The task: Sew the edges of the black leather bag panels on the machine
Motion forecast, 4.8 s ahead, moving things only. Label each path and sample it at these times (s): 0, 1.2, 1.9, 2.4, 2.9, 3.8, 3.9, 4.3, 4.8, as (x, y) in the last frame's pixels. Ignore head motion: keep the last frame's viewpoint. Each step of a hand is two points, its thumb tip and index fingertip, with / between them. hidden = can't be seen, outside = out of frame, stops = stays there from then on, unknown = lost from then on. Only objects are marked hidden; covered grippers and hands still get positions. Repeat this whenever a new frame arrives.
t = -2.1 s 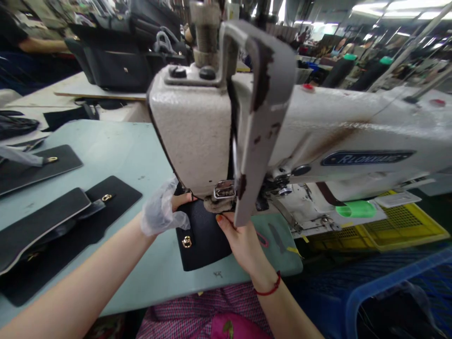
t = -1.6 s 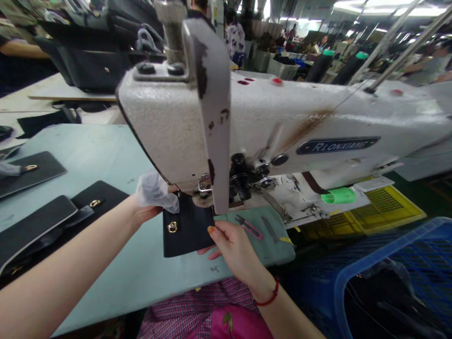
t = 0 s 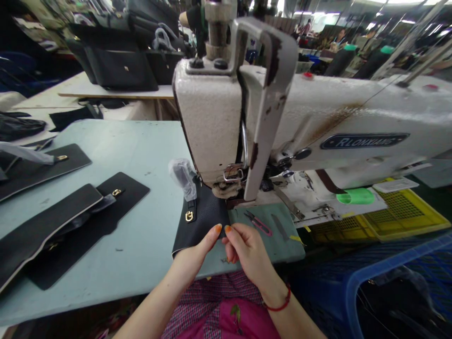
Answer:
black leather bag panel with wrapped handle: (201, 215) hidden (186, 189) (181, 204) (176, 220) (173, 219) (175, 223) (172, 234) (170, 233)
right hand: (226, 226)/(224, 245) (225, 213)/(220, 229) (224, 243)/(221, 253) (226, 245)/(222, 254) (228, 245)/(225, 249) (215, 206)/(223, 225) (217, 207)/(226, 225) (221, 201)/(231, 219) (225, 211)/(236, 229)

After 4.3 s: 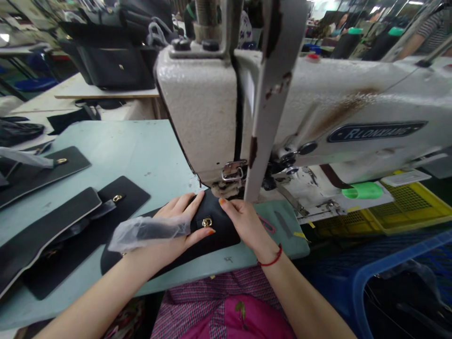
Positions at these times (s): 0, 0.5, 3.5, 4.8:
black leather bag panel with wrapped handle: (173, 235) (171, 234) hidden (175, 270)
right hand: (221, 200)/(232, 218) (226, 211)/(238, 229) (226, 217)/(224, 236) (225, 246)/(227, 262)

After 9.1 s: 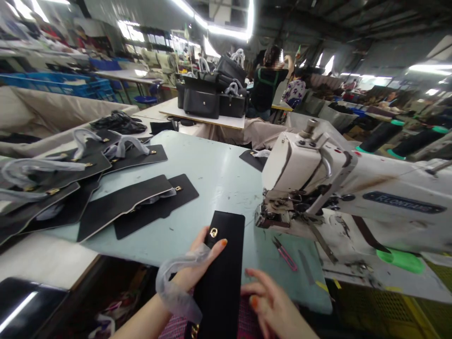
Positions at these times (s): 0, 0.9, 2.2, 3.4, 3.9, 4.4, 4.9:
black leather bag panel with wrapped handle: (219, 273) (112, 196) (72, 189) stops
black leather bag panel with wrapped handle: (124, 204) hidden (192, 238) (214, 255) (233, 299) outside (197, 330)
left hand: (222, 242)/(220, 228) (104, 208)/(108, 206) (201, 272)/(184, 247) (222, 284)/(210, 298) outside (211, 328)/outside (199, 292)/(206, 295)
right hand: (260, 292)/(249, 276) (229, 272)/(223, 263) (245, 278)/(254, 267) (282, 287)/(271, 298) outside outside (262, 316)/(249, 313)

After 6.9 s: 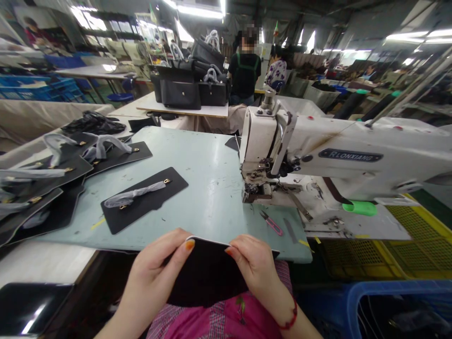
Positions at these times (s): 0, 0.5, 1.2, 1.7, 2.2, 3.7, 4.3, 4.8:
black leather bag panel with wrapped handle: (208, 271) (196, 234) (218, 196) (228, 178) (230, 187) (227, 184) (225, 182) (223, 176)
left hand: (195, 242)/(200, 247) (221, 267)/(232, 266) (225, 219)/(223, 219) (234, 186)/(232, 186) (236, 186)/(234, 185) (234, 191)/(233, 191) (234, 188)/(233, 189) (235, 191)/(232, 196)
right hand: (228, 247)/(230, 261) (229, 245)/(216, 247) (234, 227)/(228, 237) (244, 194)/(238, 207) (246, 194)/(238, 206) (245, 191)/(235, 204) (241, 191)/(231, 204) (242, 191)/(235, 205)

